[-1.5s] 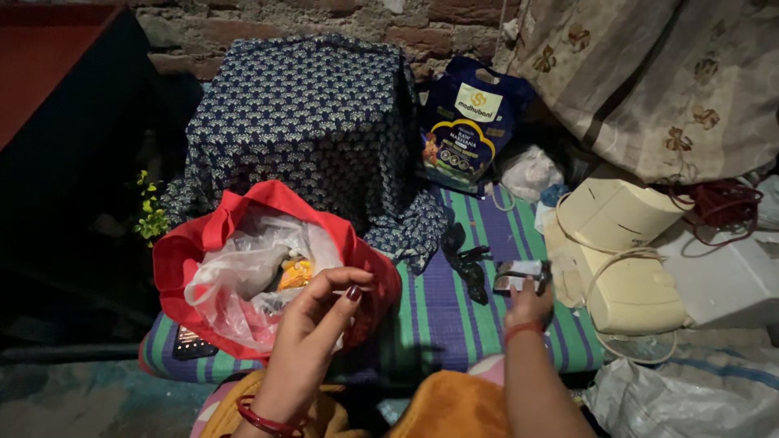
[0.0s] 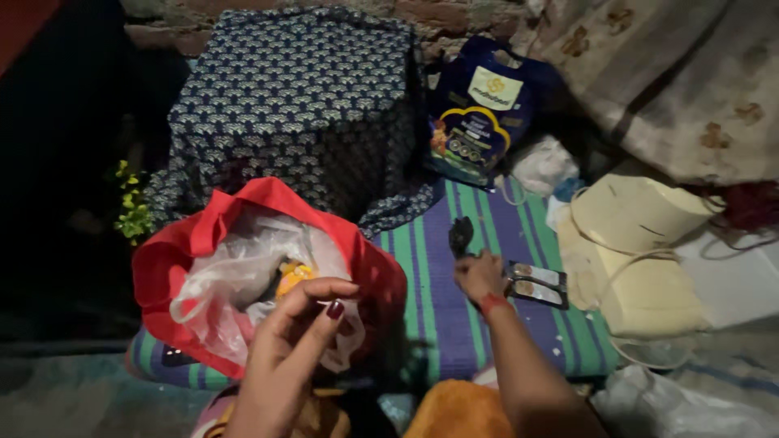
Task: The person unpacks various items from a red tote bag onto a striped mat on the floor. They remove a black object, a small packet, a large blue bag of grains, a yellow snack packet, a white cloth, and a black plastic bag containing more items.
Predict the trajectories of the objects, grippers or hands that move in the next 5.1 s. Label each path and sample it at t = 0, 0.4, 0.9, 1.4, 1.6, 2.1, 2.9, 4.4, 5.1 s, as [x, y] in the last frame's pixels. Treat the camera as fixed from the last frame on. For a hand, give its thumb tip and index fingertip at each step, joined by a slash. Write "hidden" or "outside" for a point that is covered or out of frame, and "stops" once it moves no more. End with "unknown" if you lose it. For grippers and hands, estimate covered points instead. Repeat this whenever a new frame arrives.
small knotted black plastic bag: [461, 238] [481, 238] [471, 231] [472, 231] [468, 226] [461, 197] [461, 197] [461, 197] [460, 234]
small black and silver packet: [537, 285] [537, 285] [526, 270] [508, 261] stops
blue makhana bag: [481, 114] [481, 114] [481, 114] [481, 114] [481, 114] [490, 113] [468, 132] [479, 133] [479, 133]
left hand: [335, 314]/[349, 295] [346, 328]/[361, 307] [350, 329]/[366, 310] [342, 319]/[357, 301] [337, 321]/[351, 299] [337, 337]/[346, 322] [341, 333]/[347, 319] [346, 331]/[350, 317] [355, 307]/[366, 287]
right hand: [458, 269]/[465, 259] [472, 273]/[479, 250] [503, 278]/[518, 266] [457, 267]/[459, 253] [471, 209]/[480, 197] [526, 116]/[537, 114] [514, 128]/[509, 126] [514, 136]/[527, 133] [461, 233]/[466, 227]

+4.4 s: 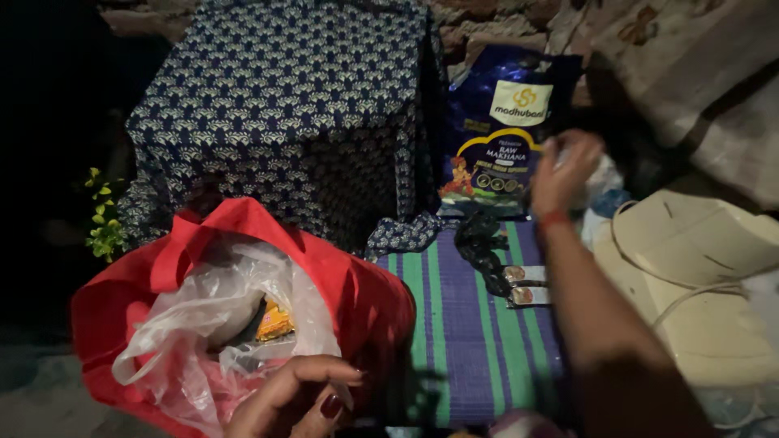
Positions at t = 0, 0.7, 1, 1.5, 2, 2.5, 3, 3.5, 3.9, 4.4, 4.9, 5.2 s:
small knotted black plastic bag: [482, 248] [483, 302] [496, 344] [508, 270] [471, 256] stops
small black and silver packet: [527, 286] [527, 286] [527, 286] [527, 286] [531, 283] [538, 266] [544, 266] stops
left hand: [339, 397]/[345, 376] [347, 380]/[362, 351] [367, 412]/[382, 387] [320, 418]/[335, 388] [321, 403]/[333, 378] [316, 397]/[329, 373] [282, 387]/[298, 363] [262, 369]/[251, 349] [282, 365]/[274, 357] [277, 311]/[281, 287] [282, 284]/[297, 269] [279, 300]/[292, 283]
right hand: [548, 142]/[564, 140] [482, 252]/[488, 243] [477, 303]/[487, 289] [467, 294]/[478, 270] [535, 294]/[532, 276] [561, 262]/[586, 251] [499, 270]/[517, 252] [441, 349]/[450, 328] [451, 346]/[458, 328] [453, 342]/[457, 326] [449, 348]/[449, 332] [449, 350]/[449, 334]

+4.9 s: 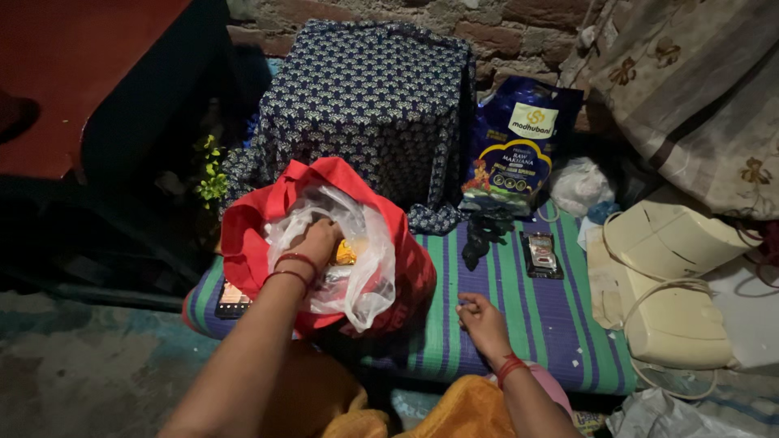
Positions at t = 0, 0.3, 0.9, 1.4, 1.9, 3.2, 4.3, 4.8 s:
small whitish item: hidden hidden [354, 247] [451, 205] [512, 178] hidden hidden hidden
left hand: [329, 240]/[342, 231] [328, 249]/[340, 238] [344, 254]/[349, 241] [427, 317]/[429, 294] [410, 277]/[409, 264] [399, 270]/[393, 232] [351, 265]/[336, 242] [345, 274]/[334, 246]
right hand: [458, 308]/[459, 297] [458, 309]/[459, 299] [473, 273]/[468, 265] [440, 277]/[429, 298] [513, 175]/[505, 167] [530, 90]/[536, 79] [457, 302]/[459, 289] [458, 309]/[465, 294]

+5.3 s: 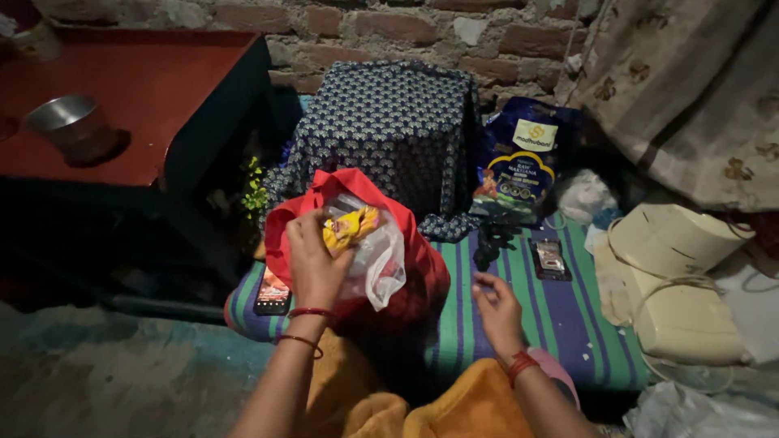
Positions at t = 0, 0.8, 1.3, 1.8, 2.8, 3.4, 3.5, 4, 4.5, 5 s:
yellow snack packet: [349, 227] [491, 299] [524, 272] [508, 274] stops
translucent white plastic bag: [365, 253] [365, 253] [365, 253] [365, 253] [365, 253] [365, 253] [365, 253] [342, 244] [366, 239] [366, 239]
left hand: [346, 249]/[326, 214] [367, 265]/[363, 247] [373, 280]/[372, 266] [366, 270]/[375, 266] [339, 261]/[341, 260] [318, 257]/[316, 251] [316, 253]/[316, 248] [321, 247]/[316, 243] [321, 265]/[320, 255] [315, 267]/[308, 251]
right hand: [474, 288]/[476, 275] [512, 297]/[504, 297] [528, 296]/[521, 298] [514, 300]/[513, 298] [510, 299]/[509, 293] stops

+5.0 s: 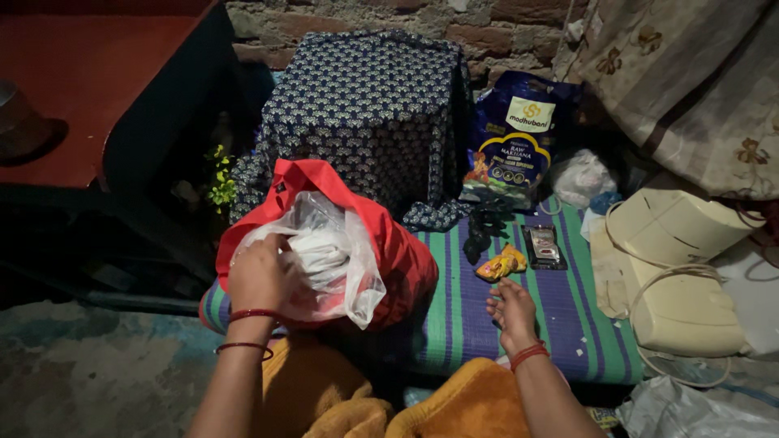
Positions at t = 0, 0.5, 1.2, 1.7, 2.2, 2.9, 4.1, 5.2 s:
white cloth bundle: [316, 253] [308, 240] [337, 257] [380, 254] [396, 260] [399, 262] [494, 284] [443, 240]
left hand: [291, 265]/[282, 247] [261, 206]/[258, 193] [309, 245]/[308, 234] [303, 232]/[309, 217] [332, 250]/[336, 218] [391, 282]/[380, 239] [363, 276]/[364, 246] [317, 257]/[318, 240]
right hand: [501, 287]/[502, 279] [499, 283]/[498, 277] [413, 271]/[418, 248] [396, 277]/[390, 254] [421, 262]/[409, 246] [421, 275]/[414, 244] [501, 285]/[501, 275] [463, 279]/[459, 271]

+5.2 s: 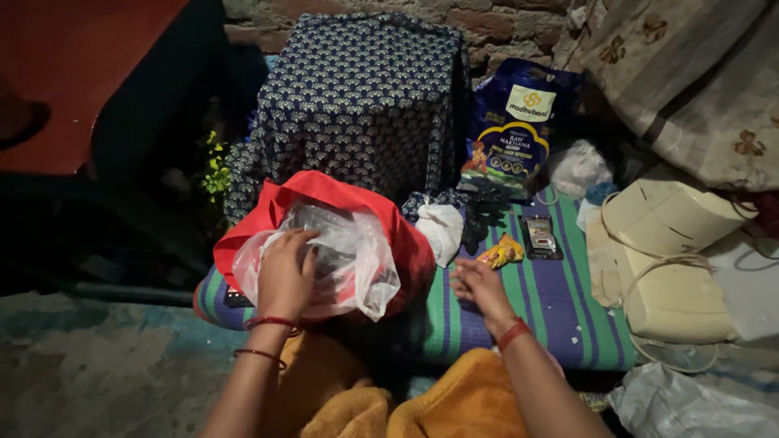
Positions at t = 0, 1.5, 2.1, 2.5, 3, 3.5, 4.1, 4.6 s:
filled black plastic bag: hidden hidden hidden hidden [311, 238] [298, 269] [406, 273] [420, 265]
translucent white plastic bag: [319, 258] [311, 272] [321, 269] stops
left hand: [315, 252]/[316, 234] [353, 199]/[365, 177] [321, 232]/[313, 222] [320, 217]/[309, 210] [301, 229]/[299, 230] [293, 250]/[300, 240] [363, 255]/[372, 237] [373, 262]/[377, 247]
right hand: [461, 271]/[457, 264] [465, 286]/[460, 282] [464, 287]/[458, 282] [463, 286]/[458, 283] [464, 288]/[458, 282] [467, 267]/[462, 259] [421, 269]/[411, 255] [434, 256]/[427, 248]

